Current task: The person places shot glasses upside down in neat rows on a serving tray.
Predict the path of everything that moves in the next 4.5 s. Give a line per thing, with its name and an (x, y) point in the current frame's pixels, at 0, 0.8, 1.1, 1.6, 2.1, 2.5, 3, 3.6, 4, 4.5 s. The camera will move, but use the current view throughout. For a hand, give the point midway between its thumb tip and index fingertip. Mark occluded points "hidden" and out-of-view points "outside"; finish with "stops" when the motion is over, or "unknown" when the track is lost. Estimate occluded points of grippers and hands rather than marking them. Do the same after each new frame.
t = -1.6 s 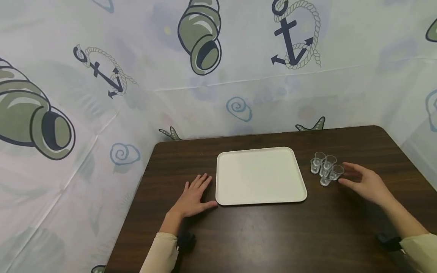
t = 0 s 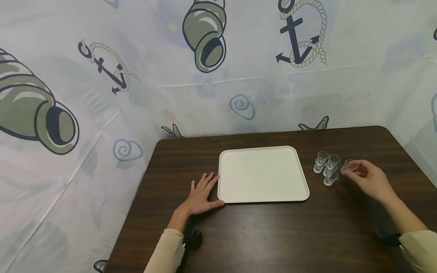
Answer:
clear shot glass: (349, 168) (317, 152) (297, 163) hidden hidden hidden hidden (287, 163) stops
right hand: (340, 168) (309, 153) (291, 162) (285, 161) (283, 163) (281, 163) (279, 164) (275, 160) (292, 148) (326, 140)

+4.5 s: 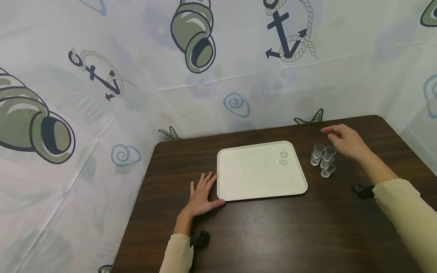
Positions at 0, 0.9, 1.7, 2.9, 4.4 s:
clear shot glass: (329, 154) (328, 155) (329, 155) (336, 141) (274, 152)
right hand: (319, 133) (323, 155) (321, 155) (327, 143) (272, 154)

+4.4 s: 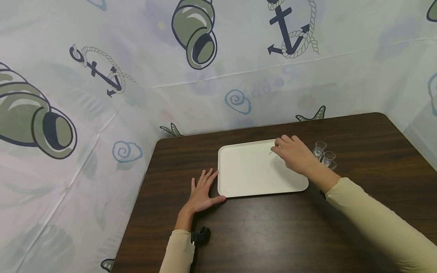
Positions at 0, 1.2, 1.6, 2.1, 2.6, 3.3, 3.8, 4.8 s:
clear shot glass: (274, 150) hidden hidden hidden hidden (274, 159) stops
right hand: (273, 151) (269, 160) (269, 161) (269, 161) (268, 158) (297, 139) (318, 141) (313, 146)

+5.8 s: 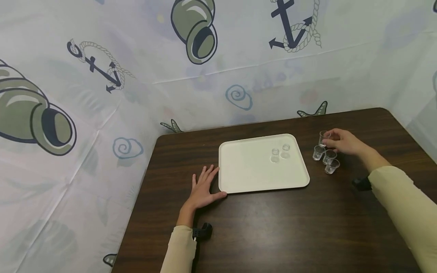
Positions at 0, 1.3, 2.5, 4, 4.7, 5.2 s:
clear shot glass: (324, 139) (299, 122) hidden hidden hidden (264, 159)
right hand: (317, 139) (290, 123) (260, 154) (259, 163) (254, 158) (284, 146)

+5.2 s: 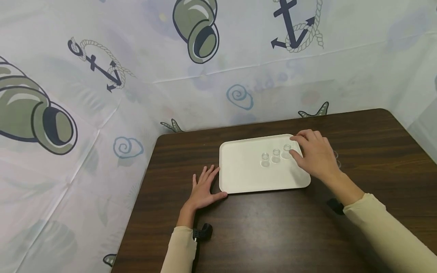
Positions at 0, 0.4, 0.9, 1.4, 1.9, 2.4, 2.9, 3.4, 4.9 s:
clear shot glass: (333, 167) (333, 167) (333, 167) (334, 166) (335, 167) (341, 163) (338, 156) (325, 152) hidden
right hand: (286, 146) (317, 150) (326, 164) (325, 166) (326, 167) (333, 165) (331, 157) (315, 153) (285, 161)

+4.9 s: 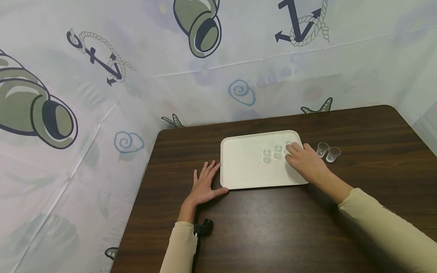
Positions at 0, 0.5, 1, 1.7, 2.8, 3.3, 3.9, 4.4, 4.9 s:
clear shot glass: (333, 154) (333, 154) (333, 154) (333, 154) (333, 154) (334, 153) (333, 154) (335, 153) (342, 150)
right hand: (288, 157) (287, 159) (286, 160) (288, 156) (325, 152) (324, 154) (324, 154) (325, 154) (332, 150)

